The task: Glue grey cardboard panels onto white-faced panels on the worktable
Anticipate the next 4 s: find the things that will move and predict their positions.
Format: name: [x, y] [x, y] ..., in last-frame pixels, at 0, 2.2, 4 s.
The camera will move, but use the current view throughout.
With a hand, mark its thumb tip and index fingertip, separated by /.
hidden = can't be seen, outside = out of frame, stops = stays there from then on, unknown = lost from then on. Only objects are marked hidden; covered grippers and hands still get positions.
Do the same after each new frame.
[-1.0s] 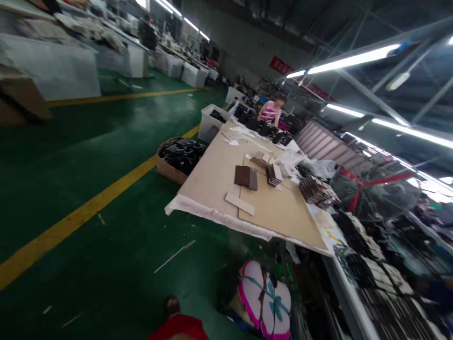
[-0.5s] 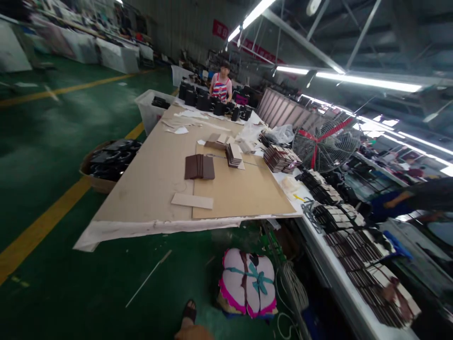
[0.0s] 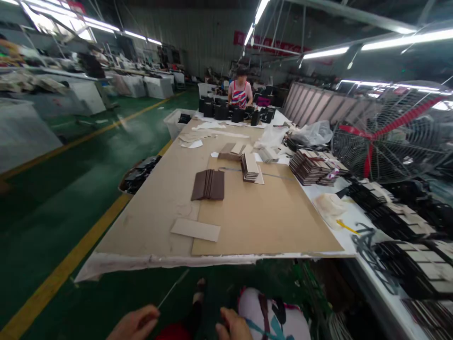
left hand: [167, 304]/[169, 310] [206, 194]/[207, 187] [213, 181]/[210, 181]
right hand: [219, 324]/[217, 311] [251, 218]/[245, 221] unknown

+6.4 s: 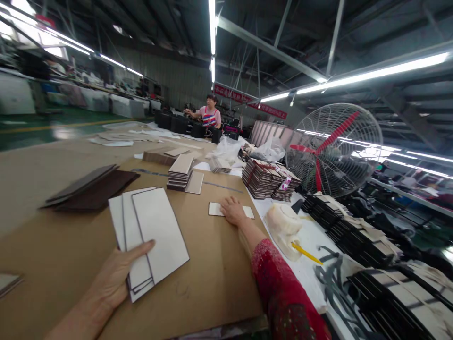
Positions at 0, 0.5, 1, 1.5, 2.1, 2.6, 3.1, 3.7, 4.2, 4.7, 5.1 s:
white-faced panel with dark edges: [160, 231] [177, 229] [228, 236] [233, 227] stops
white-faced panel with dark edges: hidden [145, 233] [141, 233] [164, 233] [223, 244] [233, 259] [231, 249] stops
white-faced panel with dark edges: hidden hidden hidden hidden [145, 239] [165, 239] [184, 247] [242, 291] [237, 290] [236, 276] [236, 276]
left hand: [161, 246]/[158, 238] [159, 238]/[160, 231] [147, 239]/[147, 233] [168, 241]/[167, 236] [146, 233]/[159, 227] [164, 242]/[167, 241] [172, 248]/[176, 242] [158, 236]/[165, 232] [164, 243]/[170, 237] unknown
right hand: [219, 210]/[219, 206] [184, 214]/[182, 216] [217, 238]/[217, 224] [203, 228]/[204, 222] [226, 228]/[227, 230] [218, 261]/[216, 243] [190, 233]/[192, 238] [231, 277]/[226, 271] [216, 294]/[214, 261] [178, 244]/[185, 236] [167, 223]/[180, 225]

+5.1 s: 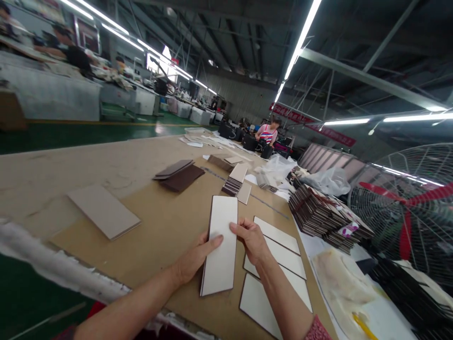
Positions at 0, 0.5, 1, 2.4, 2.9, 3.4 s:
white-faced panel with dark edges: [220, 245] [214, 233] [246, 205] [224, 208] stops
white-faced panel with dark edges: hidden hidden [186, 220] [202, 221] [210, 232] [210, 228]
left hand: [224, 235]/[228, 235] [208, 216]/[226, 233] [187, 213]/[199, 214] unknown
right hand: [232, 225]/[238, 230] [225, 214]/[226, 219] [252, 193]/[249, 198] [209, 205]/[205, 210] [212, 222]/[213, 222] [201, 236]/[199, 223]

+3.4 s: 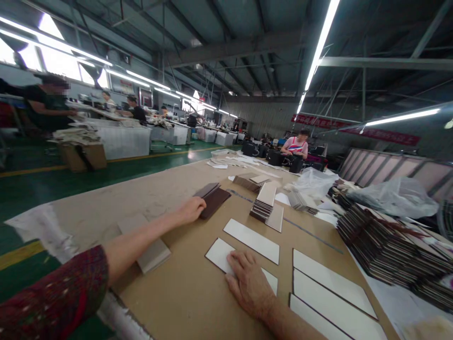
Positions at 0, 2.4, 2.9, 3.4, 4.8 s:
white-faced panel with dark edges: [239, 267] [241, 270] [241, 270] [241, 270] [238, 256]
white-faced panel with dark edges: hidden [220, 303] [218, 299] [226, 287] [226, 287]
white-faced panel with dark edges: hidden hidden hidden [168, 296] outside
right hand: [230, 277]/[226, 259] [243, 302]/[241, 311] [217, 317]/[229, 274] [210, 302]/[213, 270] [242, 242]/[247, 232]

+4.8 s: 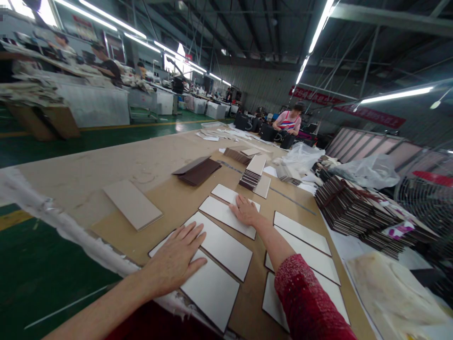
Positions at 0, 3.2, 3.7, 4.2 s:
white-faced panel with dark edges: [227, 216] [218, 211] stops
left hand: [204, 258]/[206, 234] [266, 309]/[279, 299] unknown
right hand: [231, 205]/[236, 197] outside outside outside

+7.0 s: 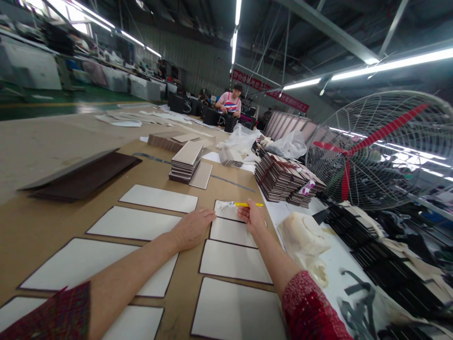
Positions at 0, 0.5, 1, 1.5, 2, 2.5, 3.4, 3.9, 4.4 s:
yellow-handled glue brush: [242, 205] [265, 209] [280, 211] [249, 205] [251, 209] [278, 214] [248, 221] [249, 223] [284, 230]
left hand: [205, 224]/[217, 217] [204, 224]/[217, 219] [204, 224]/[216, 218] [204, 224]/[215, 221] [204, 224]/[216, 221] [203, 224]/[215, 220] [200, 244]/[215, 243] [195, 249]/[213, 241] [193, 247]/[212, 240]
right hand: [248, 198]/[245, 202] [269, 201]/[264, 206] [278, 206]/[275, 213] [254, 198]/[249, 203] [254, 201]/[252, 208] [277, 207]/[275, 216] [253, 214]/[249, 219] [252, 215]/[248, 222] [282, 223]/[280, 232]

